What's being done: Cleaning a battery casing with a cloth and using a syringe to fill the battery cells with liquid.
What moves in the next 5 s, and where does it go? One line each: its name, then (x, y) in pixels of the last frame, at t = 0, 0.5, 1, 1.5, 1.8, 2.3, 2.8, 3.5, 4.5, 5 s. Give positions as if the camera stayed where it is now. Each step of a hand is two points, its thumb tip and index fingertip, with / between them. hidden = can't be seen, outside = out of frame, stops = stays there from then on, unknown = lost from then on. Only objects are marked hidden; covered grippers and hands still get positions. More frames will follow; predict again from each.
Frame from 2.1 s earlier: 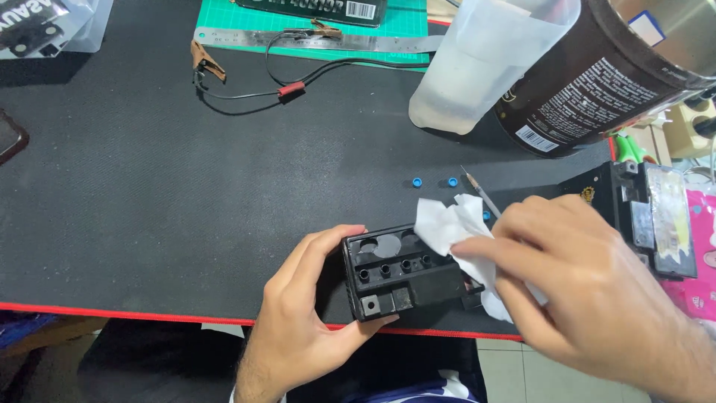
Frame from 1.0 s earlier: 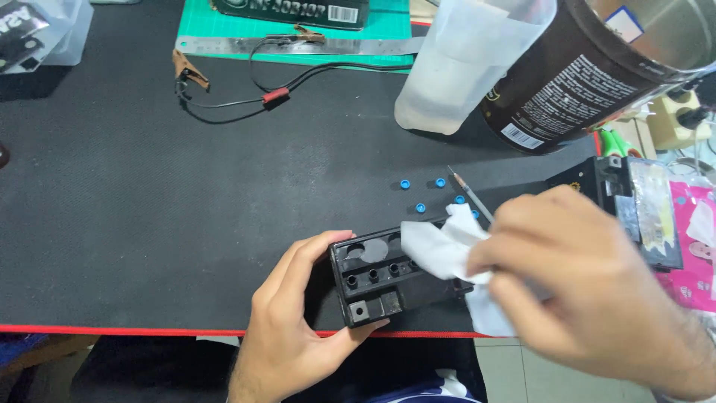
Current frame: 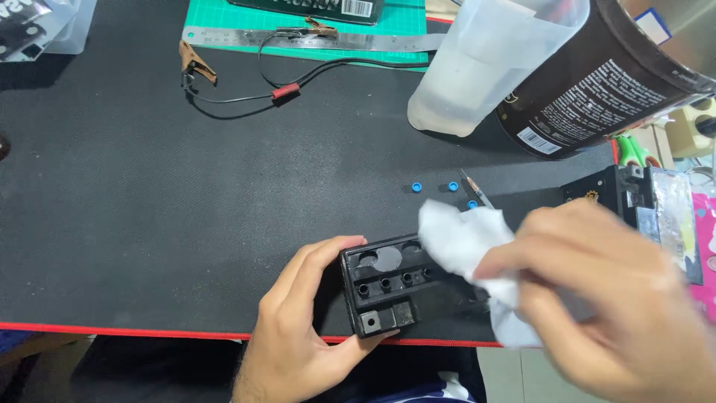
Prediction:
black battery with open cell holes: (405, 283) (409, 280) (397, 283) (406, 271) (398, 282) (397, 281) (350, 262) (412, 268) (405, 283) (409, 282)
white tissue cloth: (470, 246) (477, 267) (458, 268) (419, 273) (424, 279) (434, 286) (411, 265) (414, 299) (472, 315) (426, 313)
left hand: (394, 320)/(359, 243) (392, 320)/(360, 242) (393, 322)/(359, 243) (379, 316)/(356, 243) (390, 322)/(356, 244) (377, 321)/(354, 244) (370, 322)/(352, 242) (361, 321)/(356, 242) (387, 328)/(350, 249) (379, 325)/(345, 257)
right hand: (527, 264)/(487, 275) (511, 297)/(484, 290) (497, 278)/(484, 278) (411, 354)/(396, 327) (413, 332)/(413, 313) (414, 327)/(413, 336) (414, 343)/(399, 307) (412, 377)/(427, 381) (513, 342)/(492, 316) (404, 336)/(408, 346)

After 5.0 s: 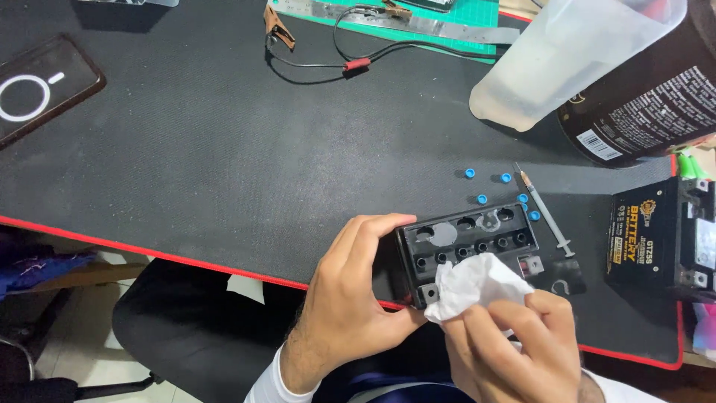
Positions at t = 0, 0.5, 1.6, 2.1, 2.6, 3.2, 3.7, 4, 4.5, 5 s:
white tissue cloth: (475, 287) (477, 287) (446, 294) (470, 279) (524, 316) (467, 322) (468, 300) (476, 305) (560, 276) (551, 235)
left hand: (430, 289)/(409, 220) (434, 290)/(411, 220) (425, 297)/(410, 223) (431, 293)/(411, 223) (457, 303)/(407, 230) (455, 301)/(402, 240) (457, 298)/(404, 240) (461, 301)/(405, 238) (448, 290)/(408, 226) (447, 298)/(413, 217)
right hand: (451, 305)/(453, 315) (469, 304)/(464, 303) (433, 327)/(425, 317) (447, 289)/(456, 297) (591, 305)/(581, 295) (488, 327)/(473, 320) (500, 317)/(472, 292) (517, 344)/(475, 294) (636, 281)/(610, 263) (586, 241)/(611, 225)

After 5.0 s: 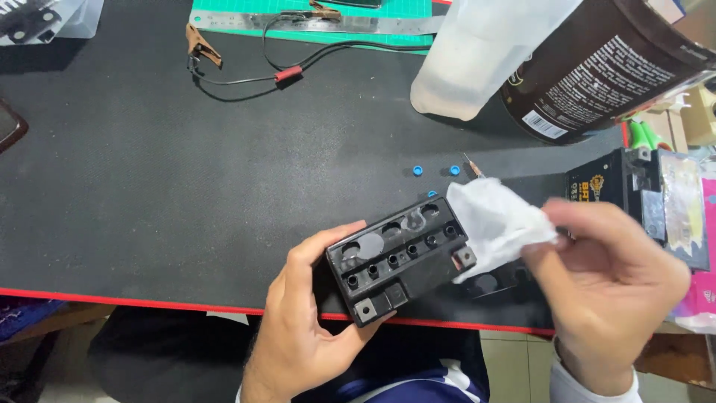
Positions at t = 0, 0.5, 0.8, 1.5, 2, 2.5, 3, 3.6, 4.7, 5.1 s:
white tissue cloth: (496, 226) (564, 218) (540, 229) (498, 240) (393, 240) (307, 193) (284, 166) (307, 171) stops
thin plastic syringe: (475, 169) (475, 169) (475, 169) (475, 169) (475, 169) (493, 194) (521, 184) (596, 187) (501, 224) (480, 229)
left hand: (391, 308)/(346, 230) (385, 305)/(345, 240) (383, 300)/(344, 232) (380, 296)/(341, 232) (428, 337)/(375, 222) (313, 216)/(318, 167) (284, 192)/(282, 138) (308, 160)/(314, 107) (542, 227)/(527, 206) (521, 228)/(511, 214)
right hand: (528, 229)/(549, 210) (595, 272)/(599, 213) (622, 258)/(629, 218) (590, 253)/(532, 246) (445, 238)/(436, 235) (515, 215)/(530, 204) (538, 214)/(544, 208) (704, 180)/(670, 157) (506, 240)/(488, 219) (481, 234)/(474, 227)

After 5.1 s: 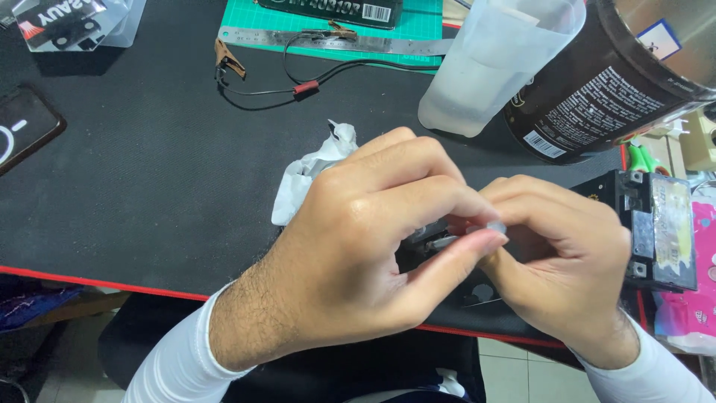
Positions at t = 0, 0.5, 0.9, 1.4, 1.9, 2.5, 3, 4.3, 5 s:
thin plastic syringe: (470, 234) (499, 226) (511, 219) (528, 225) (662, 262) (587, 248) (522, 254) (580, 242) hidden
left hand: (500, 232)/(492, 219) (496, 213)/(492, 225) (495, 203)/(497, 225) (510, 205)/(511, 235) (592, 217)/(587, 238) (596, 220)/(579, 231) (534, 271)/(519, 280) (524, 232)/(578, 286) (505, 270)/(534, 293)
right hand: (469, 238)/(466, 233) (456, 228)/(484, 247) (461, 228)/(491, 245) (481, 229)/(495, 241) (505, 296)/(518, 298) (508, 351)/(536, 367) (487, 232)/(487, 262) (495, 243)/(536, 264) (475, 257)/(493, 253)

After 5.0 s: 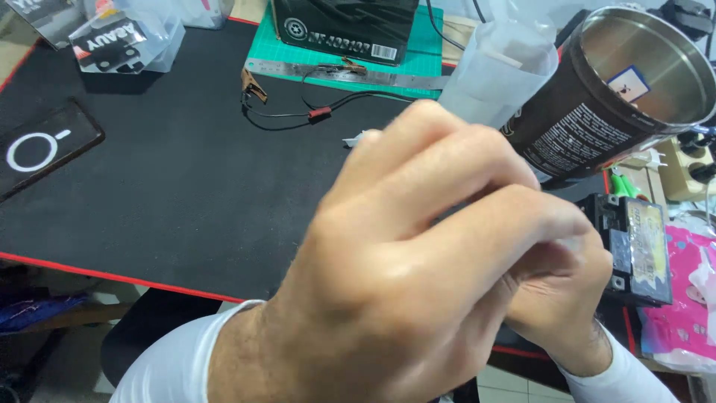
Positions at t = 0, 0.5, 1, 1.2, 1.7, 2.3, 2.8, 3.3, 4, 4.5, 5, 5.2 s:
thin plastic syringe: hidden hidden (499, 238) (483, 235) (463, 234) (477, 245) (477, 248) (485, 251) (489, 259) (477, 255) (488, 262) (474, 258)
left hand: (483, 243)/(503, 257) (499, 240)/(503, 262) (427, 258)/(512, 189) (464, 252)/(473, 210) (446, 244)/(441, 234) (448, 244)/(450, 241) (442, 240)/(447, 247) (442, 243)/(448, 249) (443, 244)/(452, 256) (439, 241)/(447, 255) stops
right hand: (467, 256)/(482, 253) (458, 251)/(472, 235) (469, 238)/(471, 249) (458, 241)/(468, 228) (481, 226)/(512, 194) (535, 236)/(569, 247) (530, 248)/(561, 242) (551, 257)/(596, 255) (536, 259)/(571, 259) (532, 257)/(566, 269) (544, 262)/(594, 277) (527, 263)/(570, 284)

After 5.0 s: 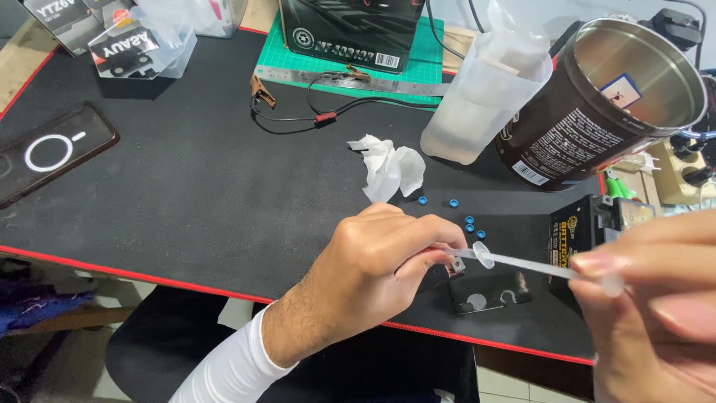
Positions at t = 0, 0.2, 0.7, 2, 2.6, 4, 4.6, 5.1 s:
thin plastic syringe: (492, 257) (479, 254) (469, 255) outside outside outside outside outside
left hand: (448, 240)/(453, 253) (444, 243)/(452, 253) (440, 241)/(451, 250) outside outside outside outside outside
right hand: (545, 257)/(590, 269) (529, 258)/(569, 275) (511, 273)/(512, 283) outside outside outside outside outside

